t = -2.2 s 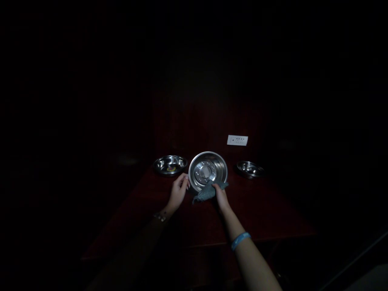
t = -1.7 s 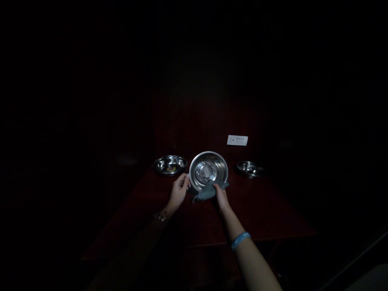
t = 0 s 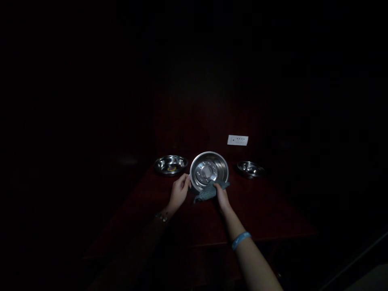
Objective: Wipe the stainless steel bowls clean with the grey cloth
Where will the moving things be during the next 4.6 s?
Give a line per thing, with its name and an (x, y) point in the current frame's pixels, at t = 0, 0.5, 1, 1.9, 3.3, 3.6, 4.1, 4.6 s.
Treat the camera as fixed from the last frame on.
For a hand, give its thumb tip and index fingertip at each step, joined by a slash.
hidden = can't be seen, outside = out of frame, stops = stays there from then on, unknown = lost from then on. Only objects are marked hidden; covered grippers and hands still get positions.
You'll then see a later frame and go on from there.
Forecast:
left hand: (191, 178)/(191, 185) (191, 178)/(191, 184) (191, 178)/(192, 180) (191, 178)/(191, 173) (190, 178)/(190, 180) stops

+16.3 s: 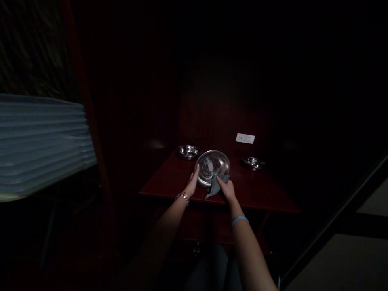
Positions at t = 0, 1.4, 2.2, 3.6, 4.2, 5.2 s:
left hand: (199, 167)/(202, 165) (204, 169)/(206, 169) (214, 180)/(213, 175) (213, 178)/(215, 173) (210, 176)/(213, 175) (217, 181)/(215, 175)

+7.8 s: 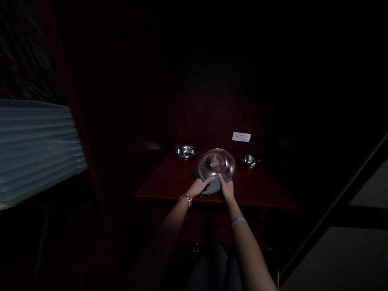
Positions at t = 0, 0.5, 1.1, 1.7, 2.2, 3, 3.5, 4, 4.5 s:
left hand: (212, 178)/(213, 173) (211, 179)/(213, 174) (209, 176)/(210, 176) (206, 173)/(206, 174) (206, 171)/(207, 172) (214, 182)/(212, 177) (210, 177)/(211, 177) unknown

